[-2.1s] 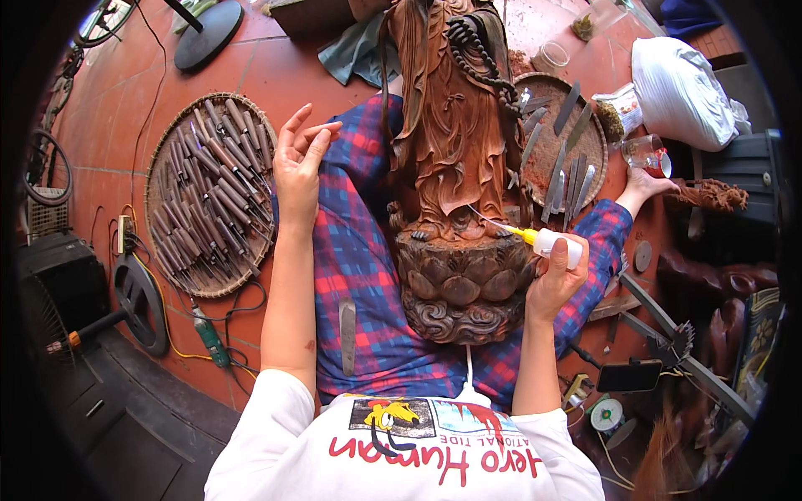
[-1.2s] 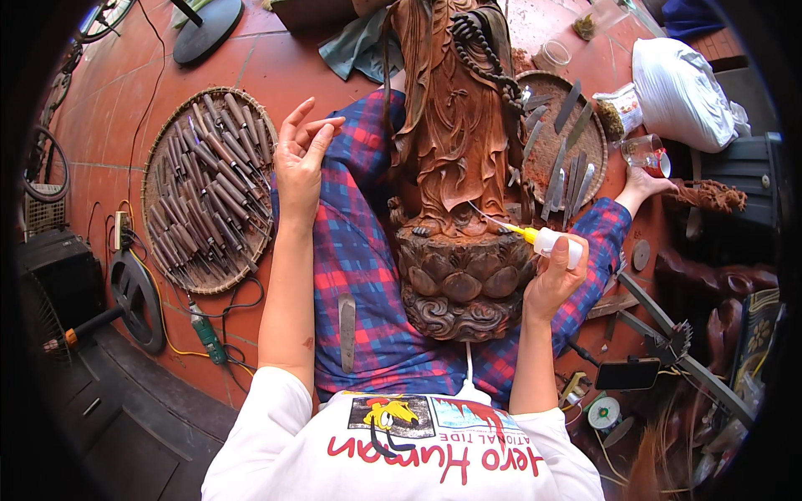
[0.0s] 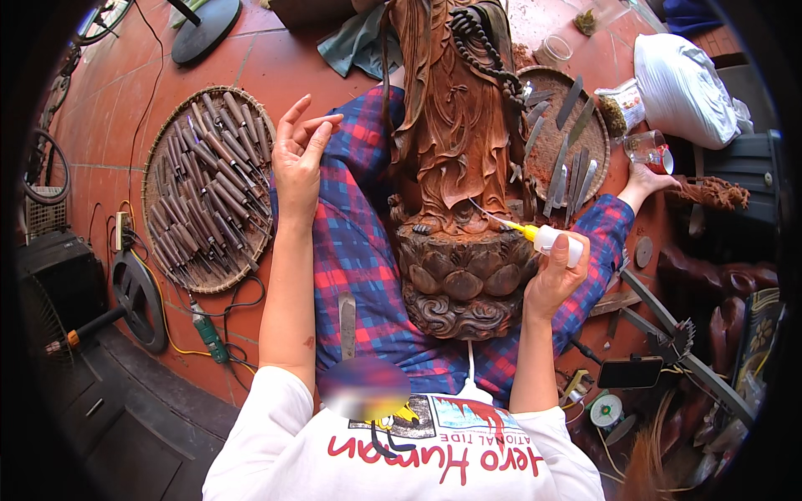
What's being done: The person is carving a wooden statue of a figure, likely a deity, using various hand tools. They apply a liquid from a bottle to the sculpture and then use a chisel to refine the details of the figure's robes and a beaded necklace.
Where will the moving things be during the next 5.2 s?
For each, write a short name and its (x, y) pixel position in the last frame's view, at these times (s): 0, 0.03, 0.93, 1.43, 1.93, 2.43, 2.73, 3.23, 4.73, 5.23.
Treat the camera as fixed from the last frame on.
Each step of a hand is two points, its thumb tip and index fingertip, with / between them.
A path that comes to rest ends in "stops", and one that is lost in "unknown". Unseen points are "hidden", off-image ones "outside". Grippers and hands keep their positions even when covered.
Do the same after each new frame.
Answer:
small white glue bottle with yellow nozzle: (555, 243) (555, 243) (590, 244) (589, 277) (595, 142) (574, 42) (555, 50) stops
flat metal scraper blade with rounded tip: (347, 327) (347, 327) (347, 327) (347, 327) (347, 327) (347, 327) (347, 327) (347, 327) (528, 355) (559, 360)
right hand: (562, 237)/(556, 237) (562, 237)/(557, 237) (599, 257)/(597, 235) (572, 282)/(597, 265) (589, 144)/(604, 131) (566, 38)/(580, 39) (578, 67)/(588, 62) (364, 340)/(394, 329) (561, 336)/(506, 327) (592, 325)/(541, 320)

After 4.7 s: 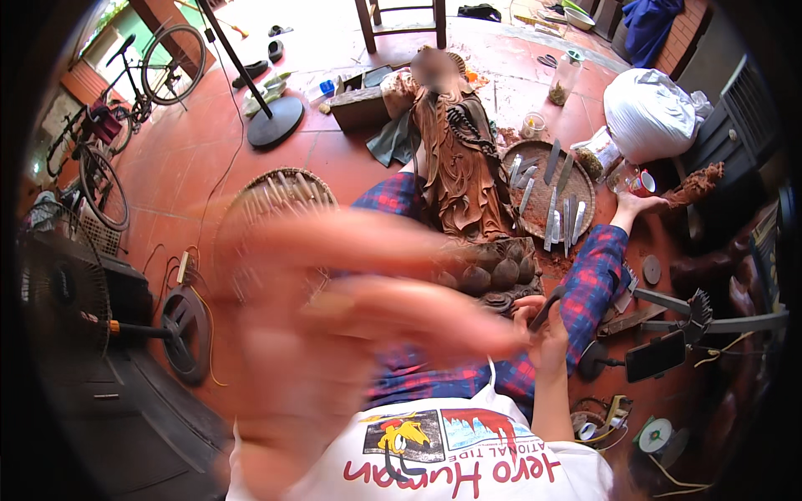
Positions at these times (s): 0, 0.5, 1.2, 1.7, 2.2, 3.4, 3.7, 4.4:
flat metal scraper blade with rounded tip: (543, 313) (568, 308) (546, 208) (539, 177) (507, 187) (519, 176) (521, 178) (518, 183)
right hand: (568, 300)/(524, 302) (587, 279)/(546, 284) (537, 206)/(534, 202) (524, 191)/(529, 182) (505, 207)/(500, 188) (518, 188)/(514, 181) stops

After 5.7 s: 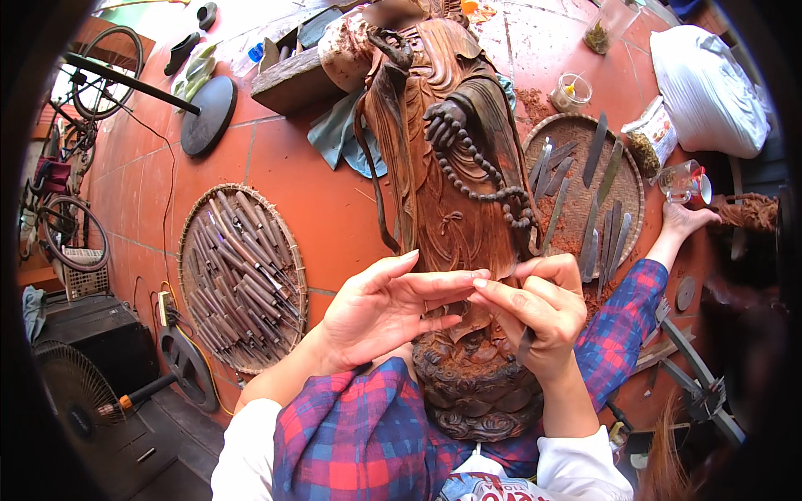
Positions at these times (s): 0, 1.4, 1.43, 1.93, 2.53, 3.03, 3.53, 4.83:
flat metal scraper blade with rounded tip: (529, 333) (505, 347) (508, 345) (502, 350) (544, 287) (500, 264) (503, 269) (499, 277)
left hand: (409, 250)/(476, 274) (401, 249)/(473, 300) (400, 249)/(473, 300) (402, 253)/(472, 303) (461, 291)/(459, 281) (470, 252)/(497, 220) (473, 253)/(495, 225) (470, 265)/(491, 240)
right hand: (476, 303)/(476, 277) (493, 323)/(480, 298) (494, 322)/(480, 296) (494, 327)/(478, 300) (545, 285)/(528, 272) (499, 286)/(488, 259) (502, 286)/(495, 256) (493, 300)/(487, 282)

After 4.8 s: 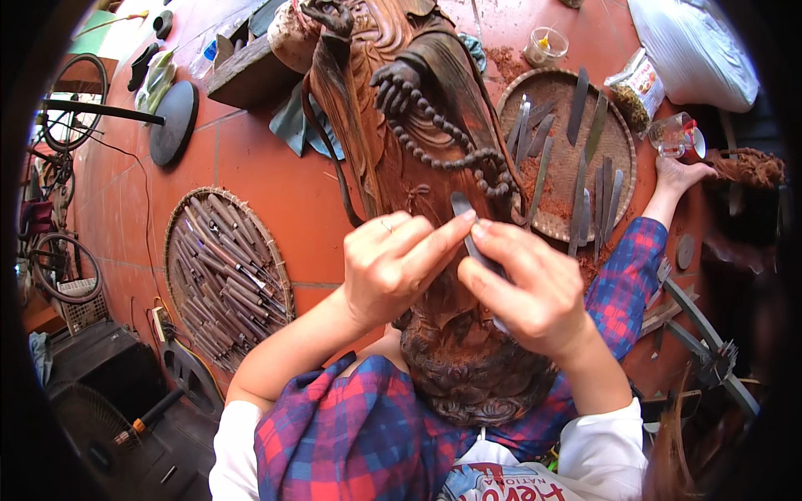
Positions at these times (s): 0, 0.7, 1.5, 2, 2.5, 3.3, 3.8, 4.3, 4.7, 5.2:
flat metal scraper blade with rounded tip: (480, 254) (476, 236) (479, 233) (483, 237) (482, 252) (479, 254) (481, 252) (485, 249) (475, 231) (482, 230)
left hand: (447, 242)/(466, 212) (447, 227)/(465, 195) (446, 210)/(468, 183) (449, 213)/(472, 186) (444, 241)/(471, 211) (442, 235)/(464, 208) (444, 245)/(467, 214) (453, 237)/(466, 213) (449, 217)/(457, 194) (449, 208)/(458, 188)
right hand: (476, 281)/(466, 261) (471, 263)/(464, 245) (474, 253)/(465, 230) (478, 257)/(471, 236) (476, 279)/(469, 259) (472, 278)/(463, 256) (474, 279)/(466, 254) (480, 275)/(472, 253) (471, 258)/(465, 234) (476, 257)/(467, 233)

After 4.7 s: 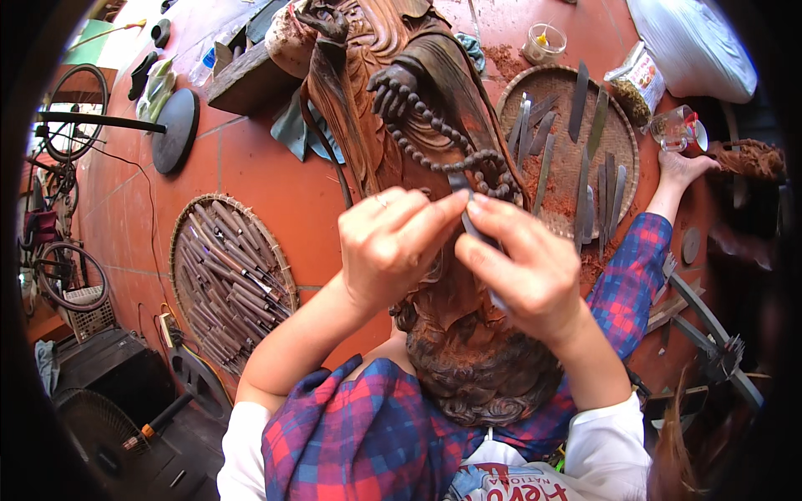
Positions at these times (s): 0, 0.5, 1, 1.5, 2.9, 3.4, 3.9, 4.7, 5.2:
flat metal scraper blade with rounded tip: (476, 233) (484, 231) (486, 235) (488, 246) (478, 297) (492, 241) (489, 270) (487, 238) (493, 273)
left hand: (450, 219)/(457, 197) (450, 211)/(458, 190) (452, 214)/(463, 193) (456, 224)/(464, 205) (438, 285)/(469, 244) (445, 249)/(478, 205) (455, 255)/(470, 235) (447, 221)/(462, 194) (459, 253)/(470, 235)
right hand: (473, 260)/(466, 236) (478, 258)/(469, 235) (482, 257)/(470, 235) (484, 271)/(474, 247) (461, 329)/(449, 298) (491, 271)/(481, 251) (485, 295)/(478, 278) (487, 262)/(481, 245) (492, 296)/(485, 279)

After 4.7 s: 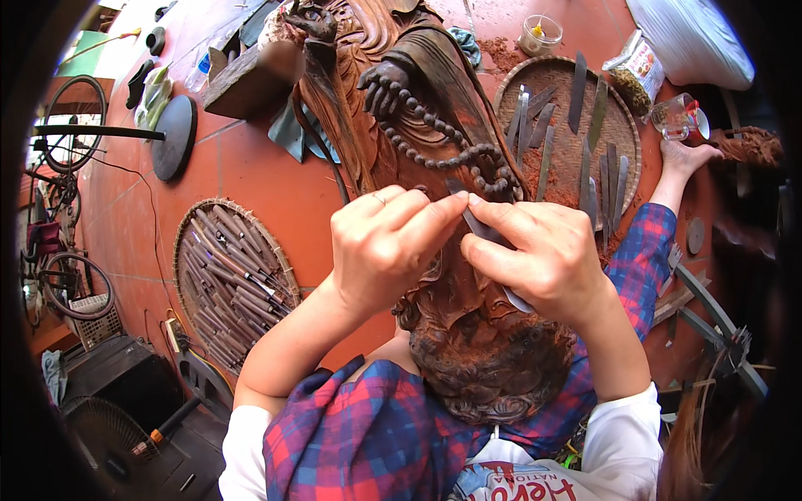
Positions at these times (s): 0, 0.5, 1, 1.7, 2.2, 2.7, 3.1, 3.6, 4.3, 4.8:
flat metal scraper blade with rounded tip: (486, 237) (494, 273) (486, 240) (474, 250) (472, 242) (461, 192) (470, 236) (467, 210) (469, 233) (489, 307)
left hand: (445, 220)/(460, 192) (459, 253)/(469, 234) (453, 215)/(459, 192) (455, 265)/(465, 240) (456, 262)/(463, 239) (461, 217)/(457, 196) (454, 257)/(463, 228) (455, 240)/(463, 212) (455, 259)/(464, 233) (450, 300)/(476, 268)
right hand: (488, 262)/(481, 244) (493, 296)/(486, 279) (484, 268)/(480, 247) (435, 382)/(437, 346) (426, 377)/(464, 346) (409, 332)/(458, 307) (425, 372)/(474, 342) (426, 358)/(478, 324) (443, 380)/(483, 340) (478, 372)/(489, 338)

